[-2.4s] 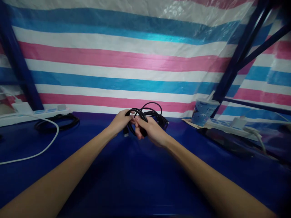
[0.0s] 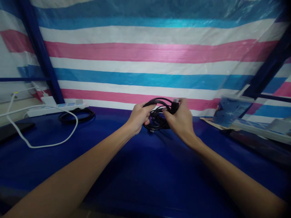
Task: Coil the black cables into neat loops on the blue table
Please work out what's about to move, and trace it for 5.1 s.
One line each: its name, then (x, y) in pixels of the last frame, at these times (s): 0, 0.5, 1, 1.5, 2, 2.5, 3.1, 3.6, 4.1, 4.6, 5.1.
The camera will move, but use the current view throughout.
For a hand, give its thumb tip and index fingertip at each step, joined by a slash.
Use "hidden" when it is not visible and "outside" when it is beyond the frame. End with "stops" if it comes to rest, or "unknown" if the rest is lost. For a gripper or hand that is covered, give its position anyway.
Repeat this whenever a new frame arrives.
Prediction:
black HDMI cable: (160, 109) (170, 108) (162, 123) (180, 132) (154, 120) (153, 121) (82, 105) (82, 110) (82, 115) (78, 114) (78, 114)
black HDMI cable: (159, 119) (159, 119) (159, 119) (159, 119) (159, 119) (159, 119) (159, 119) (159, 119) (165, 115) (170, 112) (164, 111)
left hand: (157, 104)/(155, 108) (167, 112)/(163, 112) (168, 109)/(165, 115) (207, 188)/(195, 184) (147, 110)/(145, 111) (151, 112)/(146, 115) (94, 110)/(84, 112) unknown
right hand: (165, 109)/(172, 101) (173, 102)/(173, 102) (165, 116)/(169, 95) (154, 117)/(154, 120) (149, 115)/(152, 118) (153, 116)/(153, 114) (145, 125)/(140, 116) (153, 118)/(149, 117) unknown

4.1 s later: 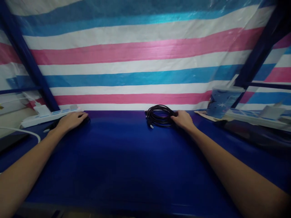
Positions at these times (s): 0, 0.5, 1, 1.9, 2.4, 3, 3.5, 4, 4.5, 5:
black HDMI cable: (75, 121) (69, 120) stops
black HDMI cable: (161, 112) (159, 110) (151, 110) (139, 113) (148, 115) (137, 121) (137, 116) (136, 116) (142, 113) (146, 119)
left hand: (89, 113)/(86, 114) (147, 112)/(145, 102) (143, 112)/(144, 112) (141, 118)/(142, 124) (140, 111)/(146, 98) (136, 112)/(138, 110) (135, 106)/(140, 105) (138, 114)/(139, 114) (139, 113)/(139, 113) (144, 117)/(146, 112)

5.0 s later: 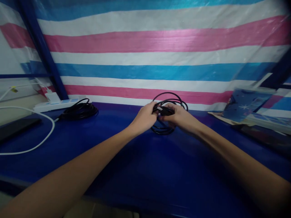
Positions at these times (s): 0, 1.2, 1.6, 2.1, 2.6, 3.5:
black HDMI cable: (164, 114) (168, 118) (168, 115) (191, 95) (160, 117) (168, 119)
left hand: (158, 113)/(161, 107) (167, 104)/(168, 116) (173, 99)/(162, 115) (177, 110)/(161, 119) (157, 116)/(157, 113) (177, 132)/(181, 132)
right hand: (159, 117)/(160, 112) (170, 110)/(168, 97) (164, 104)/(167, 112) (191, 95)/(191, 95) unknown

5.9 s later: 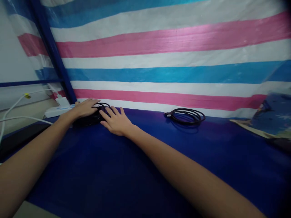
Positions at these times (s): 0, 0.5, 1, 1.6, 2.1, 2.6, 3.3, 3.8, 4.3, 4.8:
black HDMI cable: (186, 116) (186, 116) (186, 116) (186, 116) (186, 116) (189, 117) (179, 120) (168, 116) (183, 116) (175, 115)
left hand: (97, 106)/(97, 100) (112, 109)/(107, 106) (107, 116)/(110, 111) (103, 121)/(99, 118) (104, 113)/(98, 116) unknown
right hand: (100, 122)/(100, 111) (149, 146)/(143, 142) (166, 146)/(158, 144) (165, 146)/(159, 144) (169, 137)/(164, 136) (187, 124)/(183, 125) (185, 148)/(179, 134) (156, 144)/(149, 126) (191, 112)/(181, 115) (176, 129)/(169, 112)

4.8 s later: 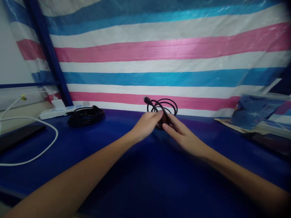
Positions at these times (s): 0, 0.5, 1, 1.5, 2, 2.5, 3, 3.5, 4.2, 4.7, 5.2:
black HDMI cable: (162, 112) (165, 122) (163, 119) (165, 119) (166, 122) (169, 126) (168, 120) (168, 125) (169, 125) (182, 115) (176, 126)
left hand: (163, 111)/(167, 122) (155, 110)/(152, 119) (154, 113)/(148, 120) (156, 124)/(157, 130) (154, 111)/(156, 108) (167, 115)/(165, 120) (161, 110)/(160, 120) (159, 121)/(157, 110) (173, 121)/(178, 117) (172, 113)/(183, 126) (185, 126)/(174, 141)
right hand: (163, 123)/(158, 110) (167, 119)/(160, 113) (163, 124)/(161, 126) (156, 137)/(153, 127) (166, 119)/(161, 116) (169, 122)/(168, 118) (168, 121)/(169, 117) (169, 115)/(170, 118) (176, 120)/(169, 119) (184, 114)/(184, 110) (187, 119)/(181, 100)

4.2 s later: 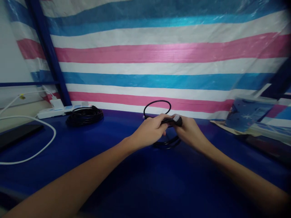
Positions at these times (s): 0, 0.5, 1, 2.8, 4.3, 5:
black HDMI cable: (165, 126) (178, 116) (173, 127) (166, 130) (174, 135) (165, 125)
left hand: (170, 122)/(175, 118) (169, 114)/(179, 127) (181, 126)/(170, 141) (185, 143)/(155, 145) (198, 171)/(170, 156) (165, 121)/(159, 128)
right hand: (172, 121)/(167, 120) (181, 116)/(180, 111) (183, 120)/(178, 102) (172, 122)/(164, 118) (163, 126)/(173, 130) (166, 122)/(174, 132)

